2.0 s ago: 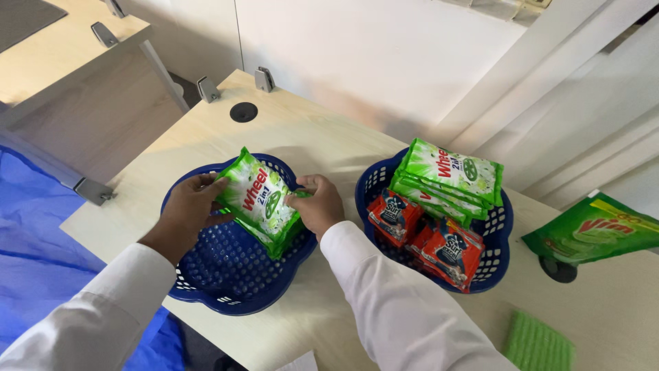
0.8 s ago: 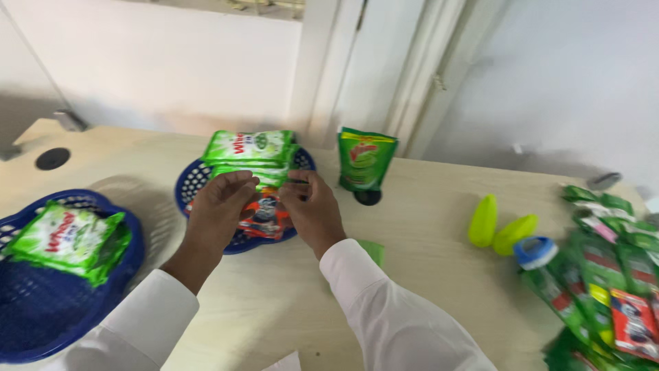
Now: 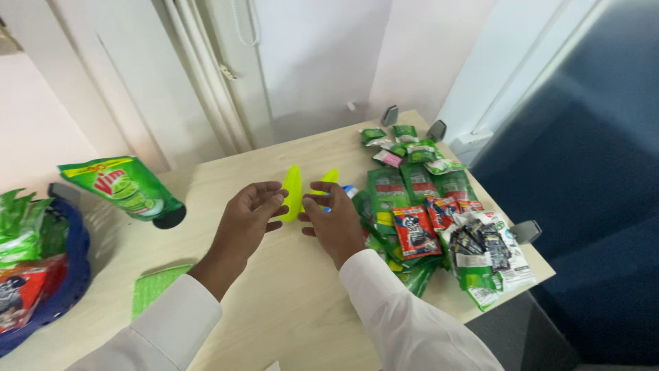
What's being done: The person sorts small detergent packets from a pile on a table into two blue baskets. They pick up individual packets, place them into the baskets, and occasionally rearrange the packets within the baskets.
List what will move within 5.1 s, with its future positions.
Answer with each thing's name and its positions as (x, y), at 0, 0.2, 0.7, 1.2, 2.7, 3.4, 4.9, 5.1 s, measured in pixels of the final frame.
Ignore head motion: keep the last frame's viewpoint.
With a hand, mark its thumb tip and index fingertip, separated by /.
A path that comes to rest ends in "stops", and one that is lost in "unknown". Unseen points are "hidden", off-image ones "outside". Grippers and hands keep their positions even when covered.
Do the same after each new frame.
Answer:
green Vim pouch: (388, 194) (388, 194) (388, 194) (388, 194) (345, 197) (222, 196) (207, 187) (205, 185)
red Surf Excel packet: (415, 231) (415, 231) (415, 231) (418, 216) hidden (419, 249) stops
left hand: (278, 197)/(280, 188) (313, 194)/(314, 188) (370, 219)/(366, 212) (382, 246)/(371, 242) (321, 210)/(301, 175) (214, 195)/(222, 189) (171, 185)/(171, 172) (163, 211)/(160, 200)
right hand: (305, 200)/(311, 187) (340, 200)/(344, 186) (382, 240)/(399, 215) (386, 252)/(402, 218) (355, 165)/(354, 162) (252, 192)/(257, 180) (233, 181)/(237, 181) (232, 180)/(237, 180)

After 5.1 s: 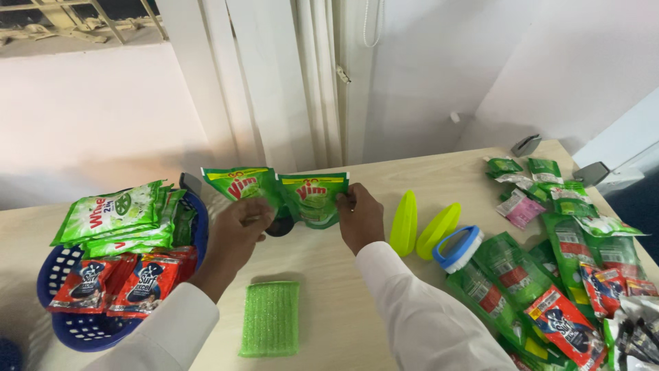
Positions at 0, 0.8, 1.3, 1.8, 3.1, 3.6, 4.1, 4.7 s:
green Vim pouch: (314, 198) (311, 191) (306, 184) stops
green Vim pouch: (485, 300) (485, 300) (485, 300) hidden (486, 284) (527, 307) (416, 267) (347, 274)
left hand: (269, 217)/(265, 204) (257, 258)/(259, 253) (293, 235)/(292, 222) (372, 232)/(368, 220) (436, 255)/(431, 245) (435, 263)/(432, 251) (427, 287)/(415, 243) (336, 259)/(333, 250)
right hand: (340, 195)/(343, 196) (335, 186)/(339, 185) (359, 209)/(368, 192) (456, 259)/(470, 237) (492, 320)/(506, 321) (515, 284)/(534, 286) (453, 239)/(442, 241) (380, 254)/(381, 250)

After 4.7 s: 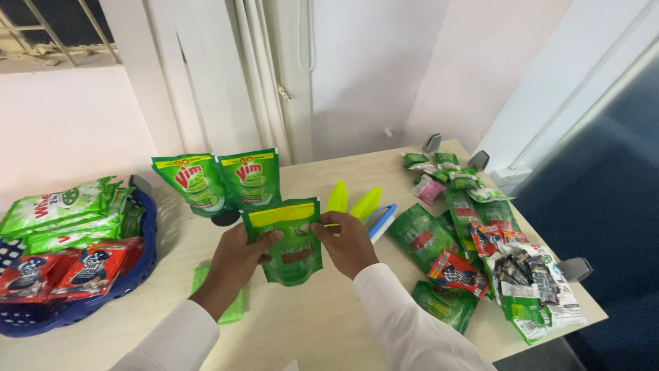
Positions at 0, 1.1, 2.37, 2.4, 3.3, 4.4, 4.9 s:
green Vim pouch: (286, 241) (255, 218) (250, 203) (250, 203) (257, 196) stops
green Vim pouch: (422, 236) (422, 236) (422, 236) (422, 236) (422, 236) (422, 236) (419, 218)
left hand: (278, 233)/(277, 230) (239, 206)/(249, 208) (234, 200)/(225, 189) (234, 200)/(223, 187) (371, 237)/(363, 230) (365, 230)/(359, 226) (361, 229)/(354, 224)
right hand: (315, 226)/(318, 226) (286, 213)/(289, 204) (285, 206)/(286, 201) (286, 207)/(286, 202) (424, 237)/(434, 220) (416, 267)/(436, 238) (423, 236)/(426, 237)

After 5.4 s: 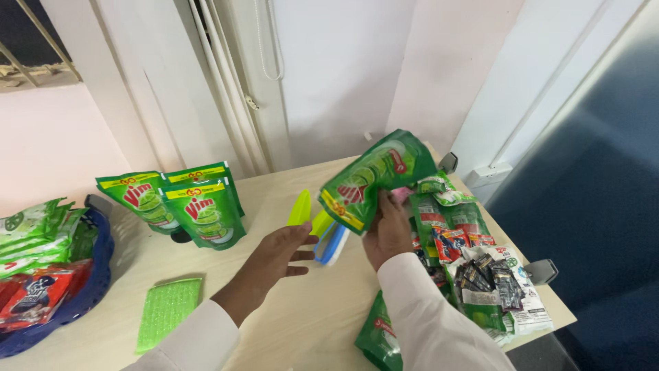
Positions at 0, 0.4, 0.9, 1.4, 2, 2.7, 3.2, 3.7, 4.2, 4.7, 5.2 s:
green Vim pouch: (376, 179) (269, 205) (186, 228) (151, 247) (157, 237) (163, 234) (141, 232) stops
green Vim pouch: (380, 333) (380, 333) (380, 333) (380, 333) (380, 333) (380, 333) (380, 333) (380, 333) (380, 333) (400, 311) (354, 307)
left hand: (305, 226)/(313, 234) (220, 204)/(230, 203) (151, 223)/(152, 211) (107, 243)/(106, 231) (102, 226)/(105, 219) (103, 215)/(98, 200) (193, 240)/(190, 224) (334, 255)/(332, 239) (389, 282)/(385, 265) (376, 305)/(366, 287) (336, 289)/(335, 302)
right hand: (384, 190)/(380, 182) (271, 234)/(273, 211) (219, 244)/(247, 214) (171, 238)/(180, 231) (172, 225)/(177, 223) (177, 217)/(180, 211) (244, 226)/(250, 219) (378, 271)/(396, 259) (401, 310)/(440, 299) (390, 304)/(397, 308) (355, 303)/(358, 295)

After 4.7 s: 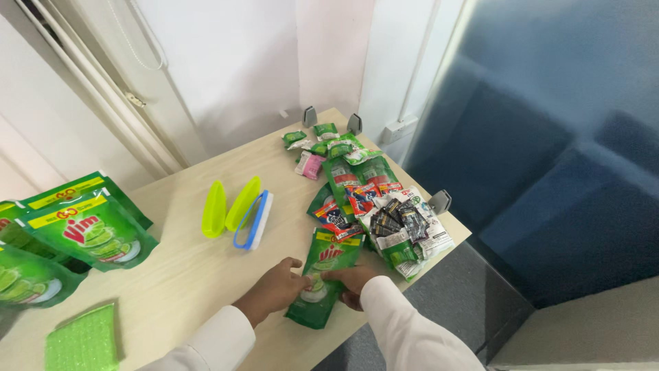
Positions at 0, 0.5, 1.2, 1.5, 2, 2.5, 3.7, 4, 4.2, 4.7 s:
green Vim pouch: (323, 278) (275, 287) (108, 265) (109, 259) (117, 263) (116, 261) hidden hidden hidden hidden
left hand: (309, 280)/(299, 266) (264, 276)/(268, 289) (93, 268)/(99, 264) (92, 266)/(93, 264) (97, 271)/(95, 264) (163, 281)/(159, 277) (330, 207)/(326, 190) (325, 204)/(324, 189) (327, 201)/(322, 186) (321, 200)/(317, 188)
right hand: (322, 275)/(330, 277) (282, 284)/(286, 275) (139, 258)/(147, 244) (137, 252)/(147, 239) (140, 257)/(149, 238) (200, 253)/(210, 229) (354, 214)/(366, 198) (344, 213)/(352, 199) (339, 212)/(350, 199) (335, 211)/(340, 205)

